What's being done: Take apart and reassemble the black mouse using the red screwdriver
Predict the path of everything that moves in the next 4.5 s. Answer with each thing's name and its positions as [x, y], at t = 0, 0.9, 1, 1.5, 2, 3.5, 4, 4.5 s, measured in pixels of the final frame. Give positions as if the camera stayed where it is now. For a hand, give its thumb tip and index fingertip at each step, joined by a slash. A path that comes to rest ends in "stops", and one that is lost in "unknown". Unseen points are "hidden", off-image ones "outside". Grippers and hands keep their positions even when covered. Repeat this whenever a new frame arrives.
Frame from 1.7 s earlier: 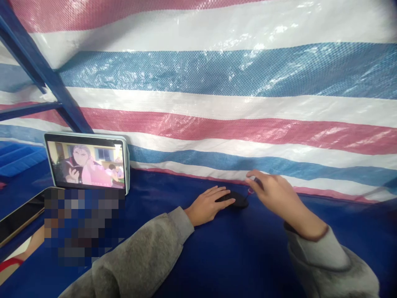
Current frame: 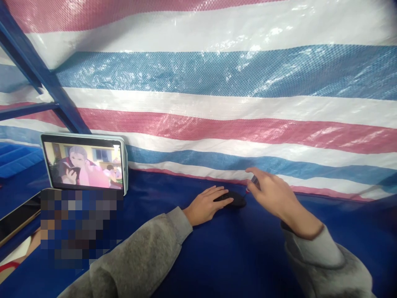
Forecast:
red screwdriver with clear handle: [249, 189] [250, 189] [250, 190] [249, 189] [249, 189] [252, 188] [226, 224] [220, 229]
left hand: [223, 206]/[234, 200] [223, 206]/[234, 199] [223, 206]/[234, 200] [223, 206]/[234, 200] [223, 206]/[234, 200] [223, 208]/[233, 199] [221, 200]/[227, 189] [221, 196]/[224, 188]
right hand: [249, 179]/[246, 171] [253, 182]/[247, 178] [253, 181]/[248, 182] [249, 179]/[245, 175] [251, 178]/[246, 175] [251, 177]/[250, 176] [235, 220]/[228, 220] [230, 207]/[231, 189]

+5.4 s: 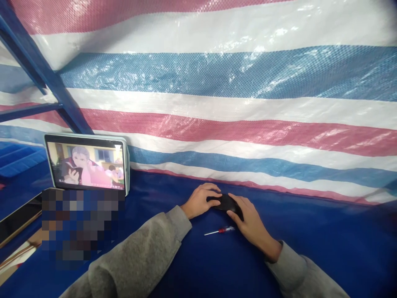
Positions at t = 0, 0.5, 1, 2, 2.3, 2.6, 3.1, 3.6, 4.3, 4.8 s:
red screwdriver with clear handle: [222, 231] [222, 231] [222, 231] [222, 231] [222, 231] [222, 231] [222, 231] [224, 231] [246, 187] [244, 189]
left hand: [222, 203]/[224, 197] [220, 200]/[222, 199] [220, 200]/[223, 198] [224, 214]/[227, 196] [225, 215]/[226, 196] [224, 203]/[222, 194] [225, 208]/[229, 192] stops
right hand: [228, 209]/[227, 195] [228, 209]/[227, 195] [229, 210]/[228, 194] [230, 211]/[229, 194] [230, 210]/[229, 194] [234, 207]/[231, 193] [239, 200]/[237, 192] [233, 230]/[228, 229] [245, 180]/[248, 185] [246, 182]/[246, 188]

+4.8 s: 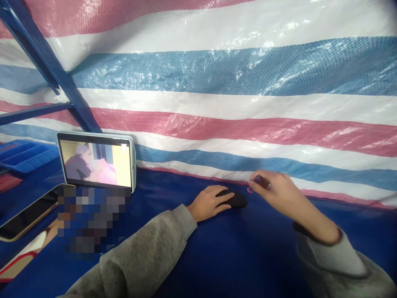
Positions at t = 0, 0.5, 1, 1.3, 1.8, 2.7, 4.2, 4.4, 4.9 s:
right hand: [253, 182]/[252, 187] [256, 179]/[246, 176] [257, 181]/[245, 176] [255, 182]/[244, 178] [256, 178]/[248, 178] [258, 180]/[248, 176] [256, 178]/[247, 175] [256, 180]/[247, 176] [254, 181]/[247, 179]

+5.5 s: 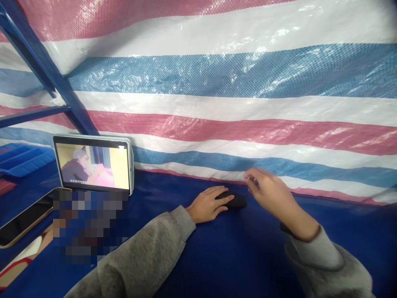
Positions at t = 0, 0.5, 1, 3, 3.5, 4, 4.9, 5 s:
red screwdriver with clear handle: [250, 190] [253, 188] [234, 218] [222, 232] stops
black mouse top shell: [233, 199] [233, 199] [228, 196] [231, 203] [231, 191] [228, 187] stops
green and brown circuit board: hidden hidden hidden hidden [226, 205] [226, 205] [232, 196] [232, 196]
left hand: [228, 209]/[234, 197] [228, 208]/[235, 197] [225, 203]/[231, 190] [230, 212]/[233, 192] [223, 187]/[227, 181] [220, 187]/[223, 178] [229, 200]/[233, 196] [229, 200]/[234, 196]
right hand: [250, 179]/[246, 180] [257, 179]/[248, 176] [243, 213]/[232, 211] unknown

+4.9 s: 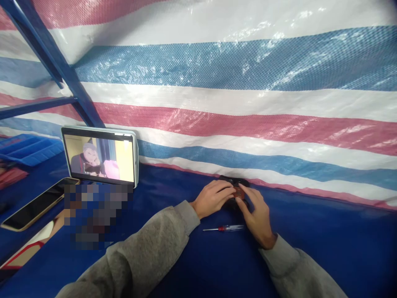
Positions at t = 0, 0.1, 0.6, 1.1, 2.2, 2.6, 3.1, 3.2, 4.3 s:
left hand: [233, 196]/[237, 193] [233, 196]/[238, 193] [232, 196]/[234, 183] [231, 195]/[235, 181] [231, 195]/[233, 189] [232, 196]/[235, 183] [232, 196]/[232, 181] stops
right hand: [239, 198]/[239, 186] [237, 198]/[238, 185] [239, 197]/[241, 184] [242, 196]/[246, 184] [245, 195]/[243, 196] [245, 195]/[244, 204] [242, 197]/[246, 184] stops

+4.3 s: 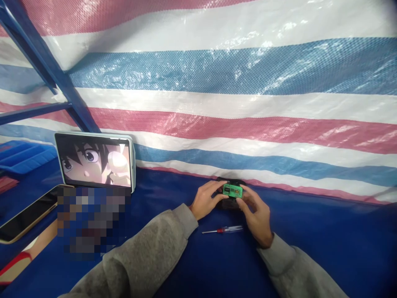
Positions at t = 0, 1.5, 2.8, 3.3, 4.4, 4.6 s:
green and brown circuit board: [233, 190] [233, 192] [229, 201] stops
left hand: [230, 197]/[229, 183] [229, 198]/[230, 185] [226, 203]/[224, 197] [227, 203]/[224, 197] [227, 203]/[227, 197] [228, 203]/[227, 197]
right hand: [238, 199]/[240, 186] [240, 197]/[240, 191] [254, 194]/[245, 197] [256, 192]/[248, 194] [241, 193]/[241, 192] [243, 192]/[243, 191]

